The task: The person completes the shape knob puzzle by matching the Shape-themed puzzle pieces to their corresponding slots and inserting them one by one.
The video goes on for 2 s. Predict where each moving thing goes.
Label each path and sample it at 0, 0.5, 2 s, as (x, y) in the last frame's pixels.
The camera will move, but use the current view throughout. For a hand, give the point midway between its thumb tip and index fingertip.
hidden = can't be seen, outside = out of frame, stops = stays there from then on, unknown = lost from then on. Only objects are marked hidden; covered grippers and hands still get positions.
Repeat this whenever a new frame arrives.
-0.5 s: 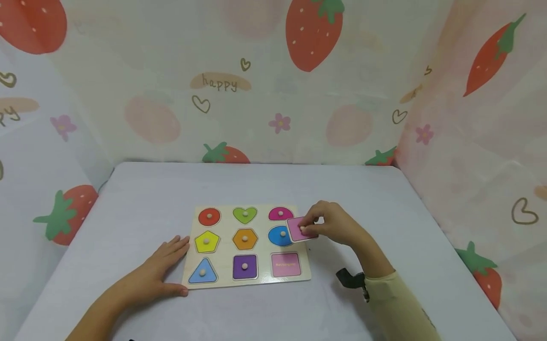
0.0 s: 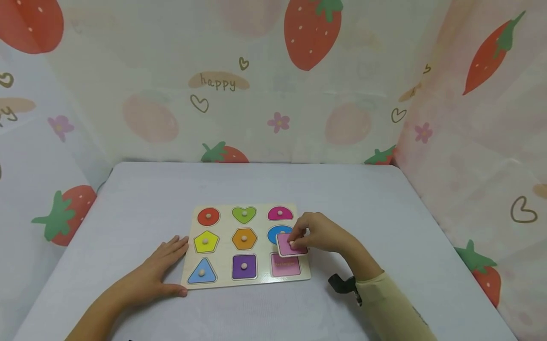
pink rectangle puzzle piece: (291, 244) (287, 258) (286, 260)
right hand: (286, 239) (282, 251) (280, 255)

